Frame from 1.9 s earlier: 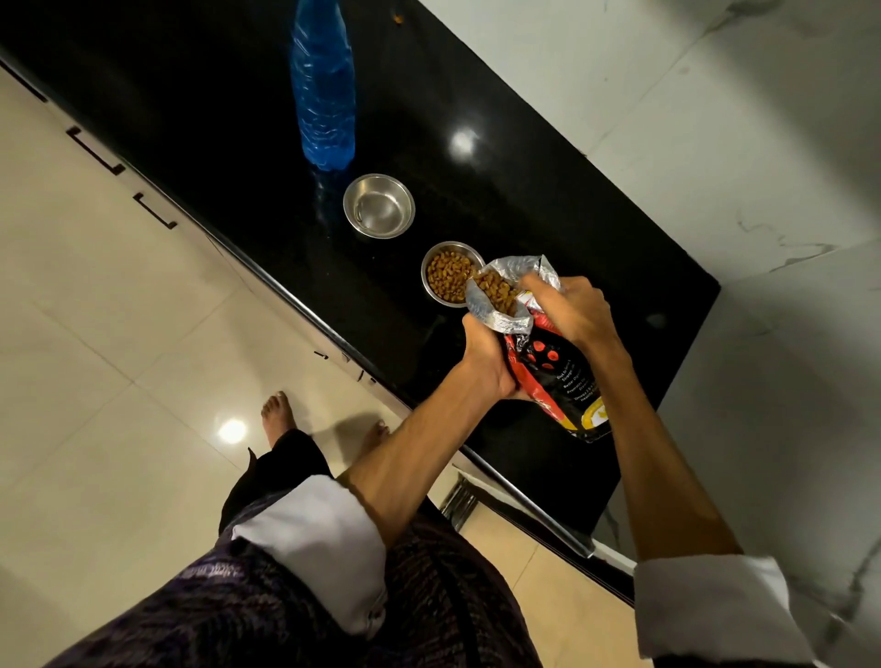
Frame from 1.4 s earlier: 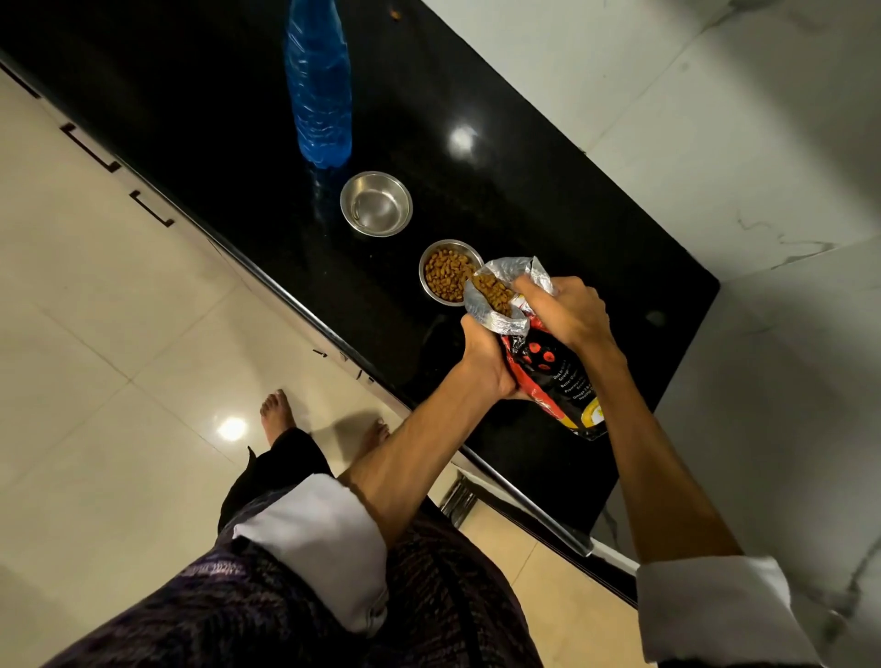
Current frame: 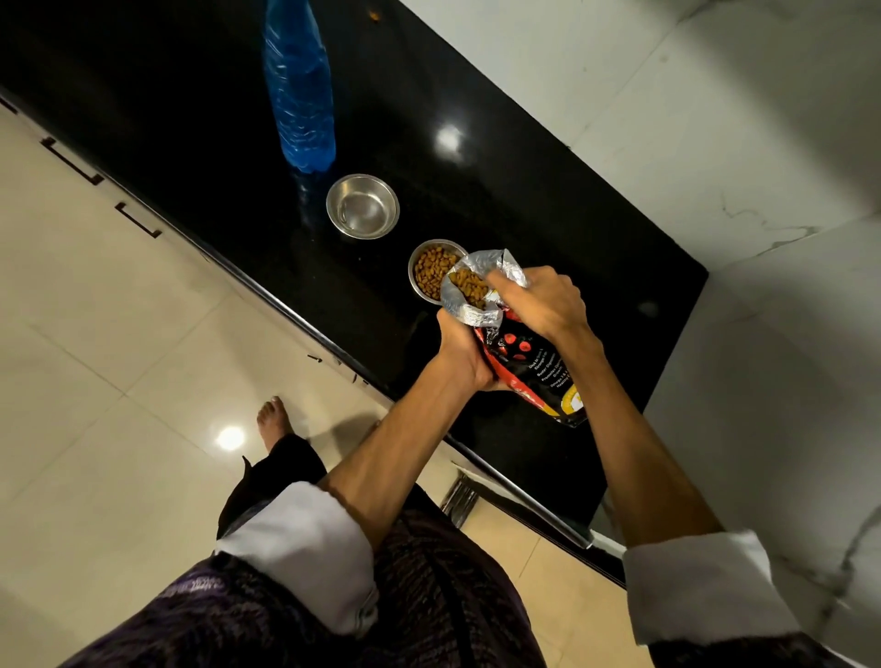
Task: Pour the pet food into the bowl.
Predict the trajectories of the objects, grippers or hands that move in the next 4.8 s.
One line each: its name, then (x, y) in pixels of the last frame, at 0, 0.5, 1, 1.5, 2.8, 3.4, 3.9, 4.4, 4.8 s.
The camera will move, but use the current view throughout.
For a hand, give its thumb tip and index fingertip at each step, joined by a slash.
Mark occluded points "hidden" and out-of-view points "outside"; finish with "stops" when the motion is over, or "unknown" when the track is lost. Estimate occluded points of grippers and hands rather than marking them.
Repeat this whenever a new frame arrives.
red and black pet food bag: (515, 340) (521, 339) (517, 338) (520, 336) (521, 332) (543, 309) (562, 307) (566, 308) (572, 319)
left hand: (461, 288)/(524, 323) (464, 286)/(526, 323) (464, 288)/(529, 321) (464, 288)/(532, 321) (481, 279)/(525, 306) (540, 262)/(556, 283) (561, 266)/(571, 289) (577, 264)/(577, 281) (576, 271)/(585, 293)
right hand: (491, 264)/(507, 306) (499, 263)/(512, 302) (494, 265)/(509, 305) (496, 263)/(513, 304) (524, 267)/(533, 306) (578, 282)/(565, 282) (594, 316)/(586, 304) (592, 340)/(600, 310) (600, 362)/(610, 322)

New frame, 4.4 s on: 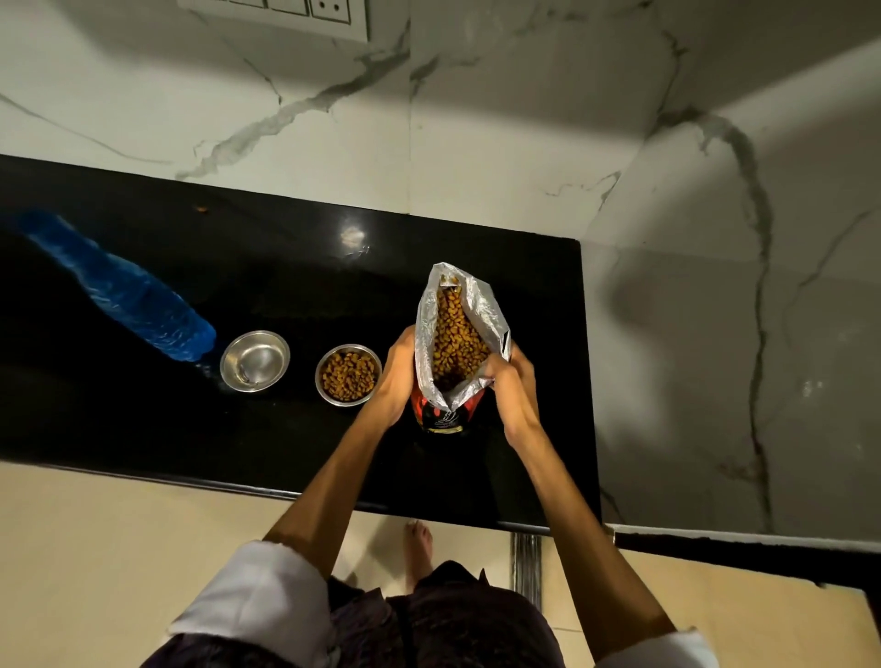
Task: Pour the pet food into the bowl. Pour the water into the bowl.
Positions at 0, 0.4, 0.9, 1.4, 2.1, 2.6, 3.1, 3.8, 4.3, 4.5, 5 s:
left hand: (428, 318)/(446, 325) (433, 322)/(458, 331) (423, 326)/(448, 330) (406, 323)/(435, 334) (337, 329)/(361, 327) (233, 343)/(263, 341) (114, 357)/(152, 348) outside/(35, 304) outside/(30, 266) (10, 257)/(43, 256) (69, 281)/(93, 269)
right hand: (483, 367)/(478, 337) (496, 382)/(491, 342) (503, 360)/(517, 333) (502, 346)/(529, 317) (401, 335)/(427, 299) (305, 368)/(323, 329) (201, 371)/(208, 331) (120, 336)/(158, 287) (102, 324)/(161, 267) (96, 328)/(152, 266) (115, 339)/(144, 276)

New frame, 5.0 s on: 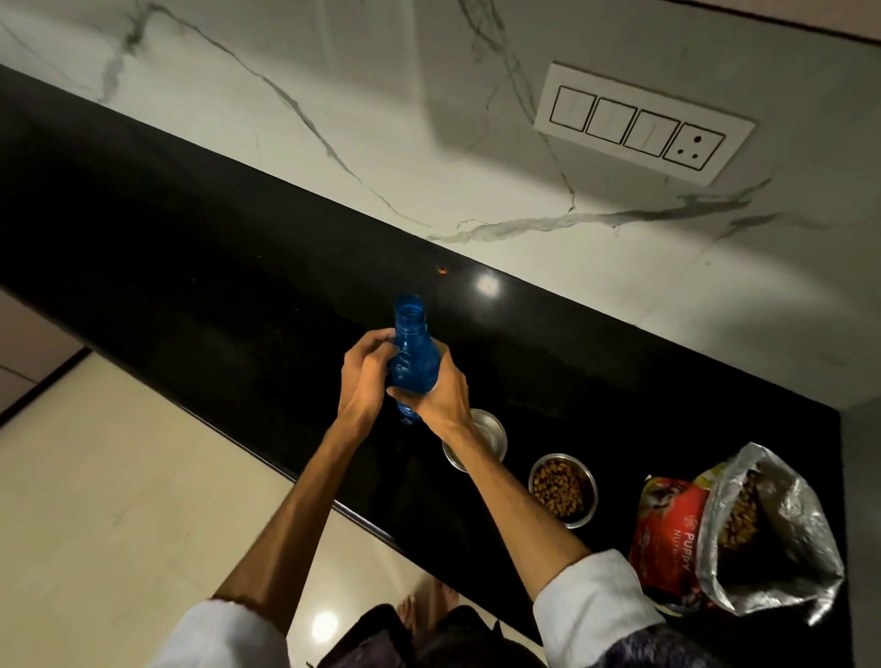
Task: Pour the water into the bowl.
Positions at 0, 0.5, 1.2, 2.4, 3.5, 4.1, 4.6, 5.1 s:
blue plastic water bottle: (413, 358) (410, 356) (422, 331) (538, 505) (514, 532) (519, 539) stops
left hand: (389, 346)/(404, 337) (393, 350)/(404, 333) (394, 318)/(410, 299) (511, 474)/(535, 462) (493, 490)/(501, 485) (492, 494)/(498, 490) (485, 496)/(496, 491) (485, 496)/(496, 492)
right hand: (388, 395)/(422, 343) (386, 387)/(416, 337) (382, 353)/(433, 324) (490, 501)/(568, 477) (477, 549)/(541, 514) (486, 558)/(539, 520) stops

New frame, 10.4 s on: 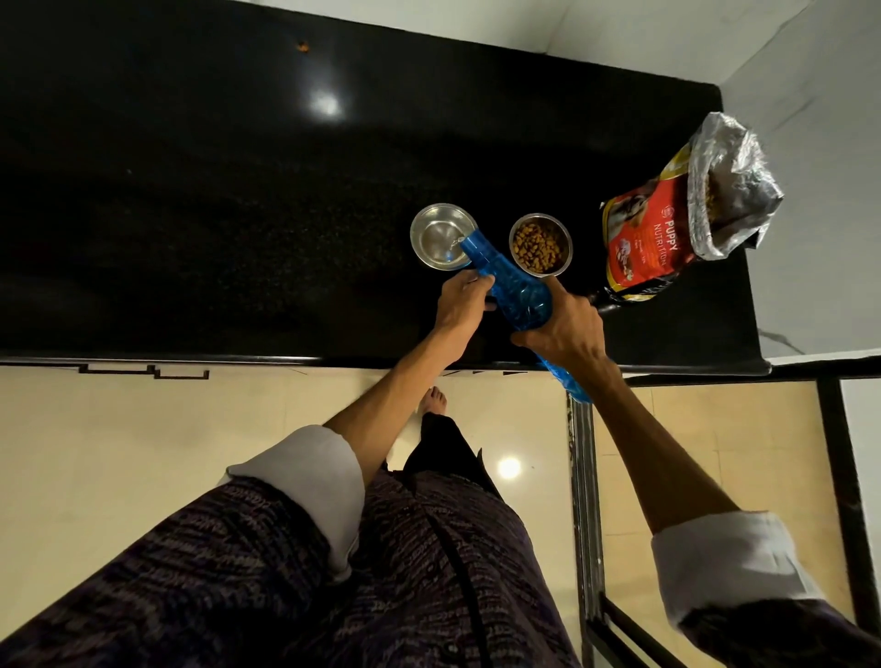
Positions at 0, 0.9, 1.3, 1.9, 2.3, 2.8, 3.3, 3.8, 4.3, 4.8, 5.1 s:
blue plastic water bottle: (523, 299) (522, 297) (522, 296) (522, 295) (520, 293) (518, 292) (521, 280) (468, 230) (349, 170) (347, 152) (357, 151)
left hand: (488, 277)/(495, 272) (488, 273)/(494, 269) (488, 273)/(495, 269) (488, 271)/(495, 268) (486, 270)/(494, 262) (485, 268)/(491, 262) (489, 246)/(489, 244) (438, 188)/(435, 176) (324, 137)/(314, 103) (331, 144)/(315, 99) (340, 150)/(325, 102)
right hand: (508, 335)/(537, 282) (508, 331)/(537, 277) (508, 329)/(537, 275) (508, 329)/(537, 274) (506, 325)/(536, 272) (504, 325)/(533, 270) (498, 312)/(535, 256) (437, 264)/(473, 207) (318, 216)/(355, 155) (312, 194)/(344, 142) (321, 196)/(354, 136)

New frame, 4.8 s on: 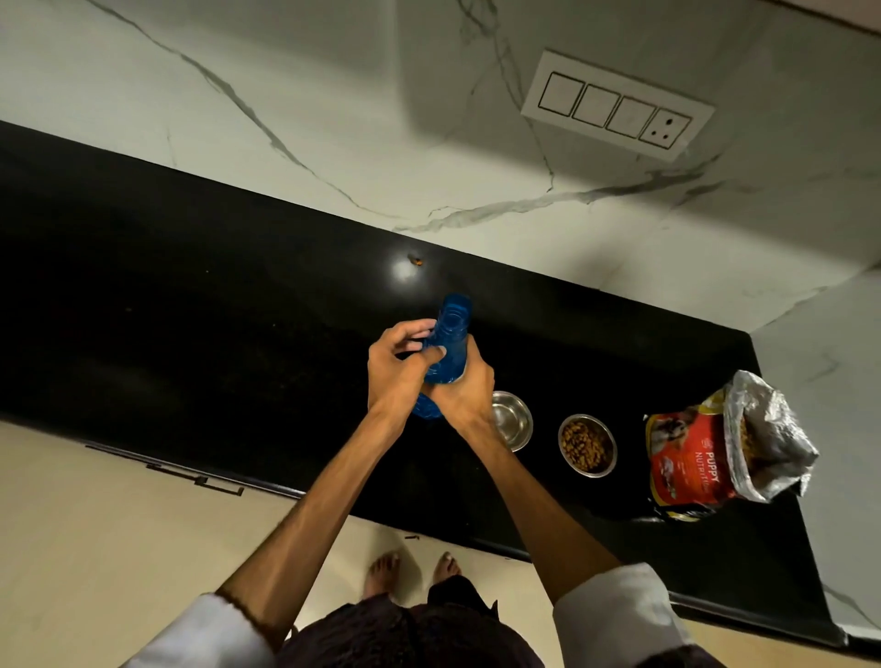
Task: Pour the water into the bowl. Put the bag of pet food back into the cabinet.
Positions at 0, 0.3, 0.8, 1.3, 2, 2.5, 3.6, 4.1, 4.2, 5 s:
left hand: (438, 351)/(435, 322) (443, 355)/(441, 324) (436, 376)/(430, 350) (491, 415)/(482, 403) (609, 457)/(602, 445) (726, 424)/(710, 409) outside outside outside outside
right hand: (410, 376)/(442, 343) (416, 379)/(450, 340) (452, 402)/(485, 362) (518, 418)/(546, 393) (653, 469)/(676, 451) (794, 432)/(821, 417) outside outside outside outside

